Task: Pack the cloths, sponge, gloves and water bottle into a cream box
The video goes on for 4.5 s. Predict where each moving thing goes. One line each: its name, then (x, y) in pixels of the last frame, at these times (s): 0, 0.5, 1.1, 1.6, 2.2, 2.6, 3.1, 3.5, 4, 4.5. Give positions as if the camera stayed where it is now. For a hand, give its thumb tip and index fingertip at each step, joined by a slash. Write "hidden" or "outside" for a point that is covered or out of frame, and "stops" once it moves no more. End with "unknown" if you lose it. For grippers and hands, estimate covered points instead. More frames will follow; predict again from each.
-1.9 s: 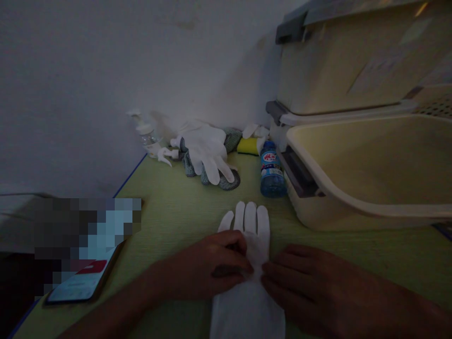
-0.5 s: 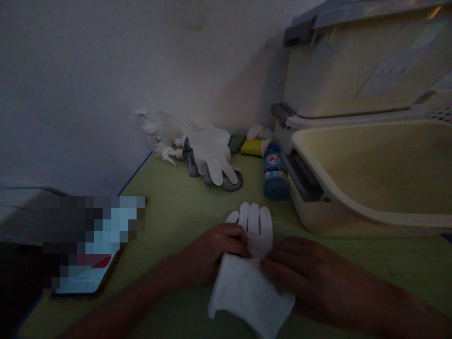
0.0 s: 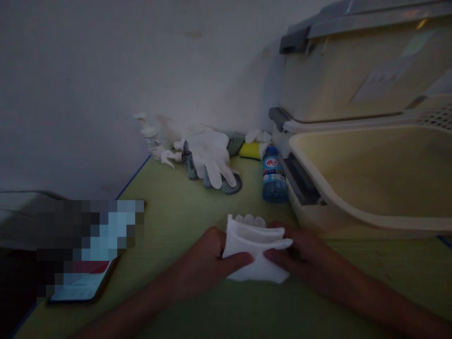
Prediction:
white glove: (256, 254) (247, 241) (243, 239) (241, 238) (238, 231) (242, 231) (250, 237) (249, 240) (244, 240) (252, 241)
left hand: (252, 256)/(250, 261) (241, 237)/(230, 207) (229, 231)/(222, 202) (224, 236)/(222, 202) (233, 239)/(253, 224) (233, 243)/(249, 218) (241, 263)/(254, 228) (242, 230)/(236, 219) (222, 216)/(225, 205) (253, 268)/(255, 221)
right hand: (264, 248)/(259, 245) (267, 238)/(265, 213) (266, 241)/(249, 240) (265, 242)/(247, 230) (258, 255)/(245, 227) (258, 255)/(244, 232) (275, 235)/(260, 234) (273, 237)/(271, 220) (267, 247)/(258, 253) (271, 240)/(261, 248)

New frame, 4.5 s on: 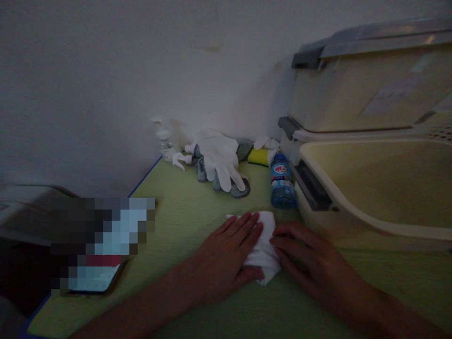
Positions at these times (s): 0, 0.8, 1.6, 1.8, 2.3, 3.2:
white glove: (261, 246) (253, 252) (247, 265) (247, 266) (251, 268) (243, 268)
left hand: (262, 273)/(264, 226) (239, 236)/(243, 212) (235, 258)/(242, 220) (238, 256)/(246, 223) (242, 244)/(242, 218) (241, 243)/(242, 218)
right hand: (281, 245)/(270, 253) (272, 253)/(264, 239) (273, 266)/(254, 272) (274, 267)/(255, 270) (263, 266)/(253, 270) (251, 274)/(243, 269)

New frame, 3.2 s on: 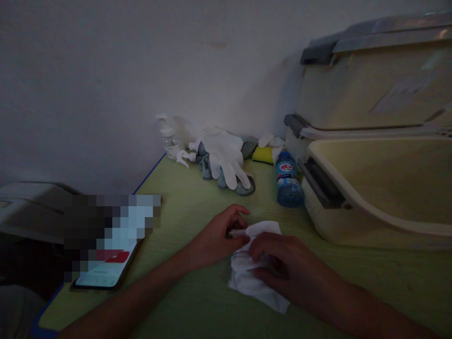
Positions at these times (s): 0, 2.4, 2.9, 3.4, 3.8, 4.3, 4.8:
white glove: (251, 265) (264, 260) (269, 271) (291, 273) (274, 299) (262, 284) (244, 244)
left hand: (249, 240)/(249, 216) (244, 274)/(272, 232) (249, 278)/(294, 253) (273, 302)/(294, 292) (255, 312)/(296, 296) (256, 289)/(268, 262) (264, 238)/(263, 229)

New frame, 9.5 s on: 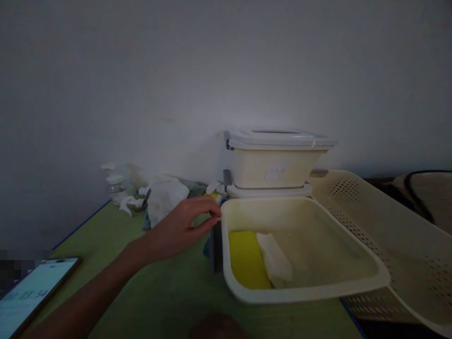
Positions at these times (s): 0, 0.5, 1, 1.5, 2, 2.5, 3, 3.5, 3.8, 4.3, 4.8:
white glove: (166, 198) (166, 198) (163, 201) (153, 263) (182, 279) (173, 220) (167, 184) stops
gray-green textured cloth: (148, 220) (148, 220) (148, 220) (126, 233) (142, 231) (142, 231) (144, 254) (108, 319) (106, 313) (99, 332) (137, 327)
left hand: (217, 215)/(221, 223) (155, 217)/(150, 215) (155, 217)/(151, 220) (121, 269)/(138, 259) (159, 267)/(165, 270) unknown

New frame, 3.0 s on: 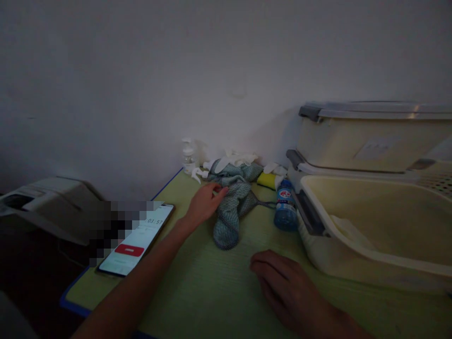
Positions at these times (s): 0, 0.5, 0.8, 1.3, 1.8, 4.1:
gray-green textured cloth: (231, 211) (229, 245) (221, 243) (219, 254) (232, 264) (233, 249)
left hand: (227, 189)/(224, 192) (237, 236)/(239, 223) (225, 223)/(227, 213) (207, 187)/(211, 184) (247, 219)/(245, 205) (197, 300)/(203, 273)
right hand: (267, 272)/(250, 271) (268, 253)/(253, 241) (258, 264)/(249, 260) (261, 322)/(270, 332) (268, 258)/(253, 239) unknown

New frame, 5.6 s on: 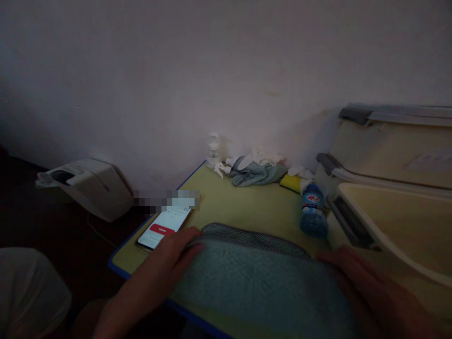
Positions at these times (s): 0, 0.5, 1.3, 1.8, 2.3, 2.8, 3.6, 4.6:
gray-green textured cloth: (258, 278) (255, 273) (257, 271) (253, 269) (250, 267) (251, 267) (258, 269) (258, 259)
left hand: (196, 247)/(202, 245) (210, 222)/(209, 225) (207, 222)/(209, 213) (256, 271)/(261, 240) (235, 269)/(238, 234) (233, 271)/(236, 233) (229, 267)/(230, 233) (265, 282)/(272, 245)
right hand: (329, 277)/(309, 266) (300, 246)/(292, 243) (313, 243)/(301, 234) (265, 277)/(258, 243) (263, 278)/(256, 242) (275, 289)/(267, 248) (330, 311)/(301, 296) (292, 260)/(288, 225)

